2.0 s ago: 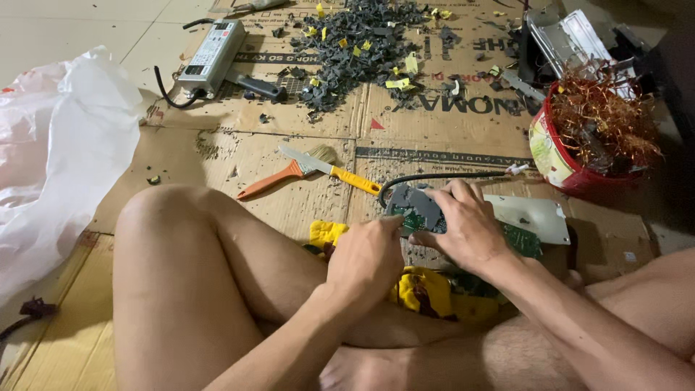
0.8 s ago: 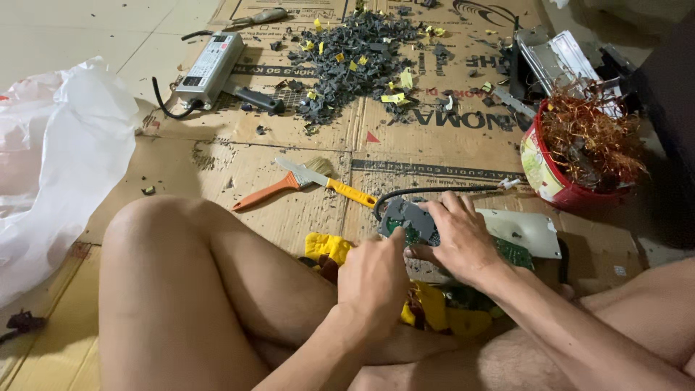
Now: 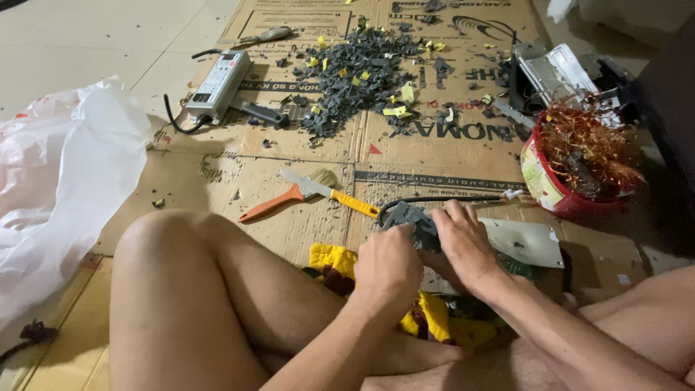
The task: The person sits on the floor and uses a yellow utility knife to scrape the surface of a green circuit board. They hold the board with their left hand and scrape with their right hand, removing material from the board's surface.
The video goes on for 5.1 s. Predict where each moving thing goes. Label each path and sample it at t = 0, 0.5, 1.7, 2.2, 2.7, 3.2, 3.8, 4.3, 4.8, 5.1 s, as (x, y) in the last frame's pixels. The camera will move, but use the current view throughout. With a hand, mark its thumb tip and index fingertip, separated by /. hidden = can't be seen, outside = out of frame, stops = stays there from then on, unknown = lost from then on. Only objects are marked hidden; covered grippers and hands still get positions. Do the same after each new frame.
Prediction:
green circuit board with grey coating: (434, 235) (432, 233) (437, 246) (443, 252) (445, 251) (445, 248) (445, 244) stops
left hand: (414, 253)/(415, 241) (409, 245)/(415, 244) (393, 251)/(401, 246) (388, 260)/(397, 253) (394, 268)/(400, 278) (395, 284)/(405, 273) (399, 267)/(408, 262) (401, 272)/(412, 248) (403, 273)/(412, 248) (405, 264)/(411, 247)
right hand: (414, 245)/(430, 220) (422, 244)/(435, 217) (401, 257)/(424, 220) (424, 211)/(423, 214) (459, 267)/(433, 227) (437, 268)/(432, 226) (434, 264)/(434, 219) (417, 252)/(436, 225) (422, 258)/(436, 222) (436, 251)/(439, 224)

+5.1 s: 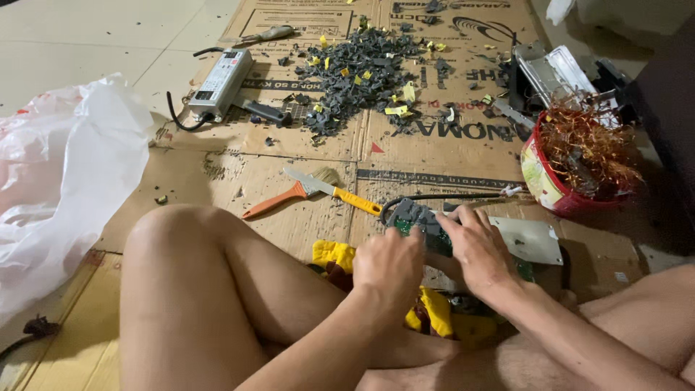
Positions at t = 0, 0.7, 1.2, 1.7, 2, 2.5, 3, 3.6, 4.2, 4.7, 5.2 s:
green circuit board with grey coating: (443, 237) (434, 258) (446, 231) (458, 230) (459, 247) (437, 252) (446, 251) stops
left hand: (408, 259)/(414, 243) (388, 233)/(392, 239) (403, 251)/(409, 253) (413, 256)/(415, 266) (420, 255)/(425, 264) (409, 252)/(419, 258) (422, 263)/(425, 250) (422, 261)/(426, 245) (429, 235)/(430, 239) (426, 259)/(432, 244) (411, 272)/(423, 260)
right hand: (438, 247)/(440, 220) (390, 278)/(399, 252) (419, 256)/(433, 212) (439, 245)/(469, 215) (446, 244)/(483, 235) (418, 258)/(433, 268) (412, 248)/(432, 262) (436, 255)/(443, 271) (404, 263)/(422, 259) (412, 288)/(428, 288) (419, 264)/(418, 271)

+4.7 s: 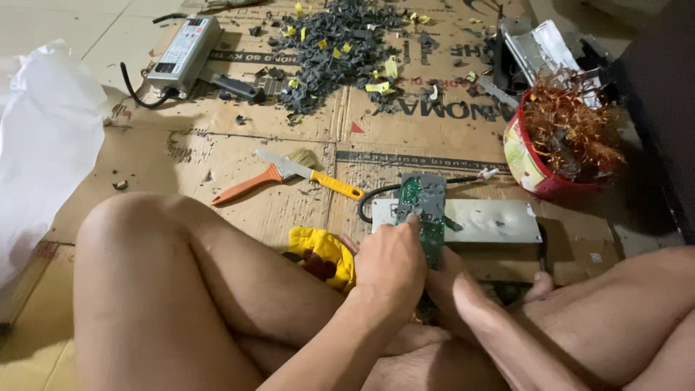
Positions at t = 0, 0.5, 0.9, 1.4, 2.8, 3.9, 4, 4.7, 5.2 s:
green circuit board with grey coating: (430, 235) (426, 235) (428, 233) (432, 234) (432, 234) (400, 247) (405, 242) (429, 233) (431, 229)
left hand: (406, 245)/(412, 228) (391, 259)/(403, 246) (404, 249)/(417, 236) (408, 238)/(415, 232) (399, 230)/(409, 229) (379, 207)/(390, 216) (385, 216)/(392, 216) (407, 244)/(412, 243) (411, 242)/(421, 238)
right hand: (392, 274)/(408, 273) (398, 251)/(398, 257) (404, 258)/(409, 258) (404, 248)/(413, 247) (413, 260)/(409, 261) (382, 261)/(387, 252) (385, 253)/(386, 249) (419, 269)/(416, 273) (401, 265)/(399, 271)

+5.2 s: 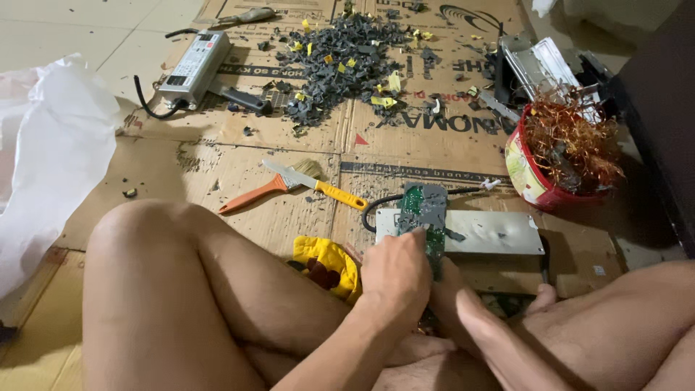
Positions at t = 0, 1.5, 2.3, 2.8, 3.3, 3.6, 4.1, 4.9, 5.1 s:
green circuit board with grey coating: (432, 241) (419, 238) (437, 227) (439, 220) (447, 225) (445, 225) (441, 226) stops
thin metal screwdriver: hidden (394, 229) (392, 234) (391, 232) (398, 237) (408, 237) stops
left hand: (413, 254)/(422, 250) (393, 241)/(392, 241) (391, 248)/(392, 247) (385, 247)/(384, 258) (397, 248)/(394, 256) (404, 249)/(410, 257) (402, 254)/(412, 242) (398, 260)/(408, 239) (396, 263)/(408, 238)
right hand: (403, 276)/(401, 282) (435, 230)/(437, 210) (426, 244)/(439, 204) (438, 249)/(440, 195) (430, 226)/(439, 198) (431, 226)/(438, 211) (433, 220)/(439, 210) (440, 227)/(444, 224) (437, 228)/(442, 223)

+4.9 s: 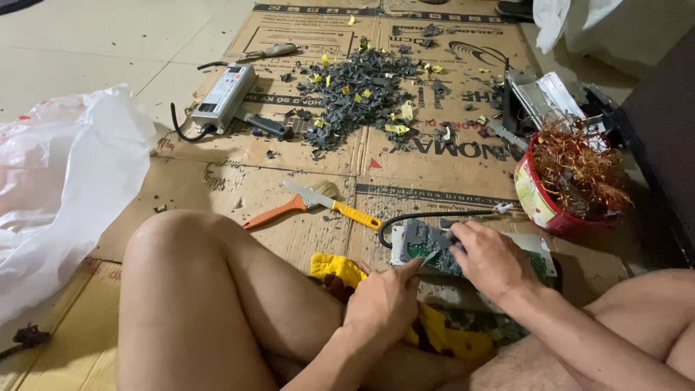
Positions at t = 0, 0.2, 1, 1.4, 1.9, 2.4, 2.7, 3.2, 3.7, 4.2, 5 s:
left hand: (414, 277)/(423, 258) (411, 280)/(422, 257) (410, 280)/(422, 256) (409, 284)/(422, 257) (412, 279)/(424, 259) (410, 283)/(420, 271) (409, 277)/(424, 265) (419, 284)/(425, 270) (424, 263)/(423, 269) (421, 277)/(423, 266) (428, 275)/(429, 256)
right hand: (452, 248)/(457, 245) (450, 249)/(454, 244) (452, 249)/(455, 243) (445, 274)/(459, 225) (454, 279)/(456, 230) (455, 276)/(454, 227) (462, 268)/(440, 233) (449, 270)/(454, 229) (458, 251)/(453, 236) (458, 267)/(454, 233) (446, 269)/(449, 231)

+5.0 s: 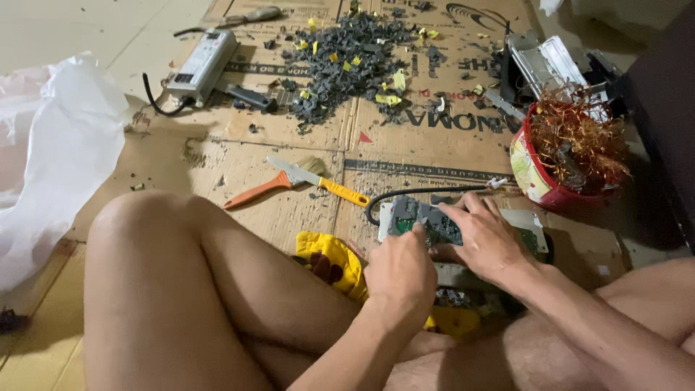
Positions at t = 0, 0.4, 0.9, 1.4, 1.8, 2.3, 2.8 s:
left hand: (416, 254)/(418, 235) (408, 240)/(406, 247) (389, 231)/(396, 235) (403, 238)/(406, 244) (417, 227)/(416, 233) (408, 240)/(406, 243) (393, 249)/(399, 248)
right hand: (436, 248)/(440, 208) (460, 230)/(442, 209) (458, 233)/(443, 209) (475, 232)/(442, 207) (466, 234)/(448, 217) (455, 227)/(446, 209) (443, 231)/(427, 198)

